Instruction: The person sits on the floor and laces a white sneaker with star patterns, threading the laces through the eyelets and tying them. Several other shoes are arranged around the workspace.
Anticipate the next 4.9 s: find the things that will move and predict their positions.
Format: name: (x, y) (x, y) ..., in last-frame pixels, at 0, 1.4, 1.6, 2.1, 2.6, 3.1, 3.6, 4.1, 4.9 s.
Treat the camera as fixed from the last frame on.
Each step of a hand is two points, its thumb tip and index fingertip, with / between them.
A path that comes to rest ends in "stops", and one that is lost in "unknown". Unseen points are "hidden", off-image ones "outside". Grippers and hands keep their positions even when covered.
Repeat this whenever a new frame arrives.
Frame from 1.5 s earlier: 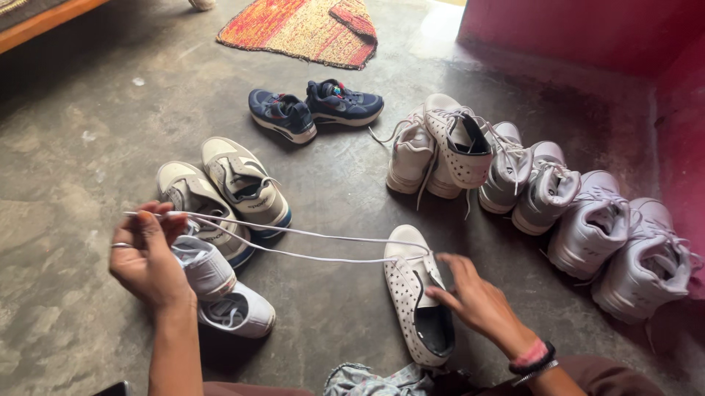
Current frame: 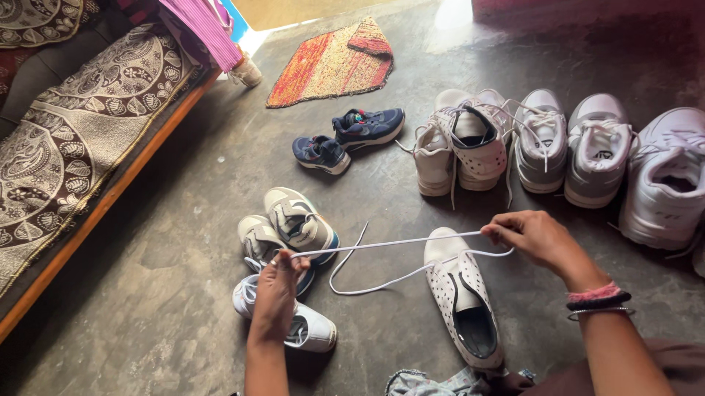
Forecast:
white star-patterned sneaker: (462, 297) (457, 300) (457, 300) (455, 297) (455, 298) (446, 294) (440, 297) (456, 300) (452, 298)
white shoelace: (397, 249) (418, 277) (421, 275) (419, 273) (417, 274) (408, 272) (412, 268) (425, 274) (428, 269)
left hand: (286, 253)/(302, 263) (418, 286)/(420, 273) (418, 288)/(419, 274) (415, 279)/(423, 273) (419, 271)/(418, 276) (393, 277)/(396, 280) (410, 272)/(407, 274) (426, 271)/(420, 274) (432, 273)/(431, 273)
right hand: (489, 228)/(488, 228) (439, 274)/(443, 266) (436, 274)/(440, 268) (434, 271)/(438, 266) (433, 278)/(435, 255) (437, 293)/(449, 225) (459, 259)/(478, 245) (441, 286)/(453, 267) (448, 281)/(450, 269)

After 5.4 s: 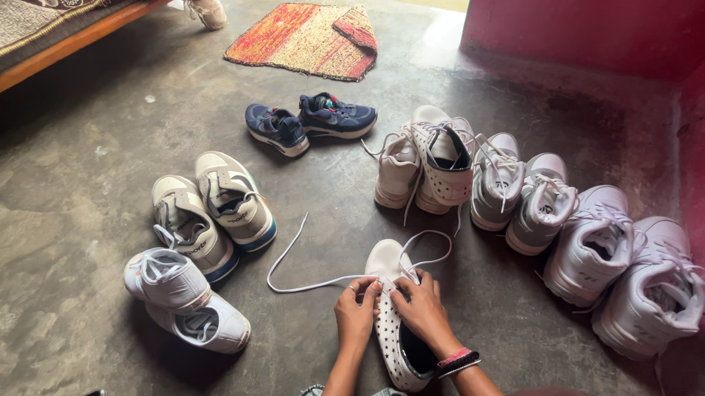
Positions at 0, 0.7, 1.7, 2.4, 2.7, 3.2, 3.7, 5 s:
white star-patterned sneaker: (397, 315) (396, 314) (401, 314) (391, 319) (385, 323) (385, 323) (374, 336) (373, 329)
white shoelace: (374, 277) (374, 282) (292, 274) (328, 293) (351, 273) (318, 271) (332, 319) (352, 292)
left hand: (376, 284)/(377, 282) (378, 287)/(370, 283) (61, 230)/(48, 235) (358, 279)/(358, 274) (334, 217)/(344, 227) (268, 138)/(301, 156) (301, 313)/(307, 300) (372, 323)/(365, 316)
right hand: (392, 294)/(396, 287) (390, 295)/(395, 289) (393, 292)/(431, 250) (397, 277)/(425, 245) (410, 264)/(429, 239) (404, 273)/(407, 259) (384, 316)/(397, 292) (397, 262)/(384, 277)

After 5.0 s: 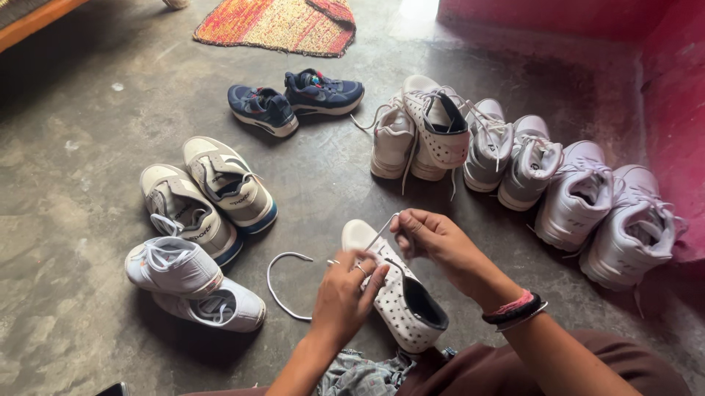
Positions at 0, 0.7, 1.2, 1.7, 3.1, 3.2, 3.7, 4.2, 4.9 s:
white star-patterned sneaker: (393, 288) (393, 288) (393, 288) (378, 286) (377, 291) (377, 293) (376, 290) stops
white shoelace: (366, 249) (355, 236) (341, 231) (336, 258) (330, 267) (327, 271) (322, 270) (317, 264) (317, 264)
left hand: (387, 276)/(379, 272) (326, 234)/(328, 242) (296, 241)/(293, 240) (349, 257)/(348, 252) (351, 265)/(354, 261) (354, 269)/(355, 266) (365, 274)/(362, 273) (369, 258)/(367, 255) (373, 259)/(373, 256)
right hand: (406, 217)/(394, 234) (424, 222)/(424, 237) (477, 177)/(471, 172) (365, 252)/(354, 252) (366, 260)/(362, 249) (379, 278)/(371, 247) (386, 267)/(383, 239) (387, 253)/(380, 237) (387, 252)/(381, 240)

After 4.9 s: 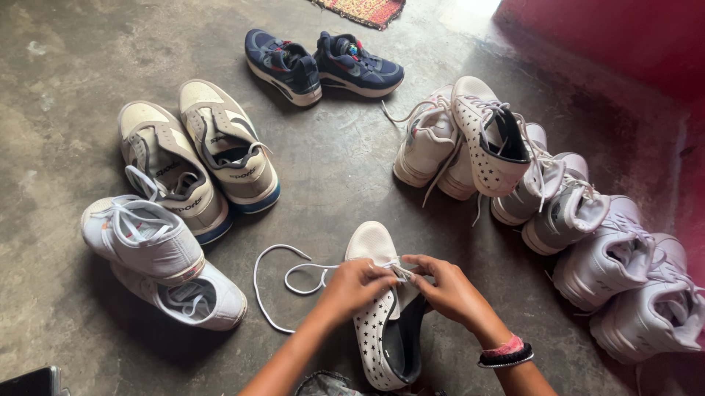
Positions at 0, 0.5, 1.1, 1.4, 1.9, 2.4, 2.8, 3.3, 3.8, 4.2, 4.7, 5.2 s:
white star-patterned sneaker: (384, 306) (382, 304) (372, 297) (370, 297) (366, 283) (369, 285) (368, 287) (370, 286) (368, 290) (366, 287) (363, 283) (363, 281)
white shoelace: (331, 271) (332, 269) (335, 261) (334, 261) (436, 245) (392, 253) (388, 258) (396, 253) (385, 257) (375, 254) (358, 254) (359, 252)
left hand: (394, 279)/(393, 274) (388, 277)/(386, 271) (383, 271)/(383, 265) (385, 288)/(369, 252) (378, 284)/(360, 234) (378, 275)/(357, 228) (381, 277)/(354, 231) (383, 276)/(360, 232) (340, 311)/(334, 293) (373, 290)/(355, 253) (341, 268)/(343, 256) (341, 268)/(343, 255)
right hand: (410, 275)/(403, 258) (409, 276)/(402, 256) (400, 270)/(392, 258) (398, 264)/(402, 258) (642, 206)/(629, 206) (427, 260)/(414, 243) (414, 264)/(417, 261) (455, 244)/(454, 240) (455, 258)/(459, 234) (419, 265)/(414, 255) (367, 263)/(377, 241) (369, 261)/(377, 239)

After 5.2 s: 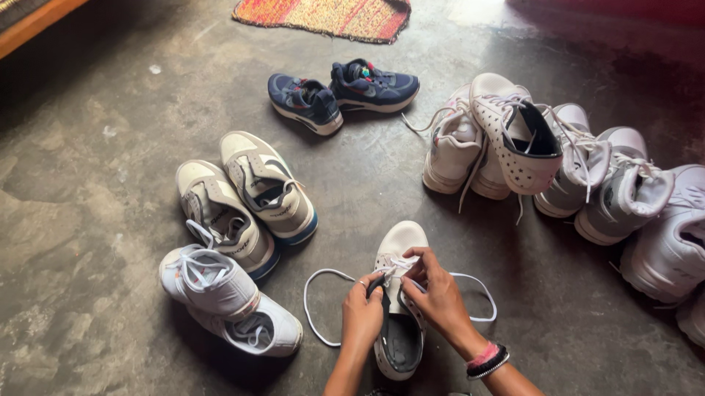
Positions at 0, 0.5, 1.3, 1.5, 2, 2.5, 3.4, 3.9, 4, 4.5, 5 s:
white shoelace: (391, 272) (396, 271) (393, 271) (382, 272) (333, 279) (321, 298) (368, 296) (344, 275) (338, 274) (321, 275) (349, 296)
left hand: (378, 287)/(379, 274) (386, 280)/(382, 273) (386, 274)/(382, 275) (361, 265)/(362, 267) (197, 258)/(201, 259) (190, 272)/(193, 268) (374, 297)/(367, 295) (255, 253)/(273, 268) (221, 260)/(240, 279) (102, 288)/(131, 256) (339, 257)/(343, 239)
right hand: (402, 279)/(408, 256) (402, 281)/(407, 261) (399, 287)/(399, 262) (399, 290)/(399, 260) (400, 290)/(401, 259) (398, 294)/(407, 256) (402, 296)/(406, 247) (403, 296)/(410, 248) (402, 296)/(410, 248) (395, 317)/(410, 244) (415, 302)/(422, 255)

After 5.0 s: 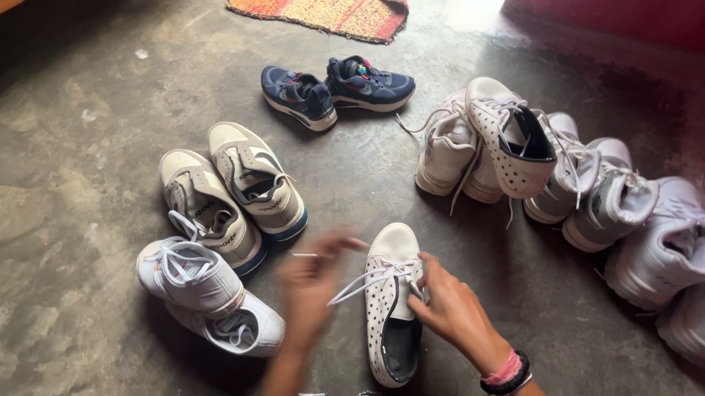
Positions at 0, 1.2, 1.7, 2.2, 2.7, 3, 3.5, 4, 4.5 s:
left hand: (345, 247)/(350, 229) (405, 290)/(406, 281) (412, 289)/(409, 283) (413, 288)/(413, 281) (408, 288)/(409, 277) (412, 290)/(410, 281) (403, 286)/(403, 275) (395, 278)/(393, 266) (390, 280)/(391, 266)
right hand: (412, 298)/(422, 252) (442, 289)/(431, 262) (437, 288)/(430, 262) (433, 287)/(424, 262) (430, 292)/(419, 266) (422, 287)/(414, 269) (415, 276)/(415, 274) (408, 269)/(406, 264) (405, 273)/(404, 261)

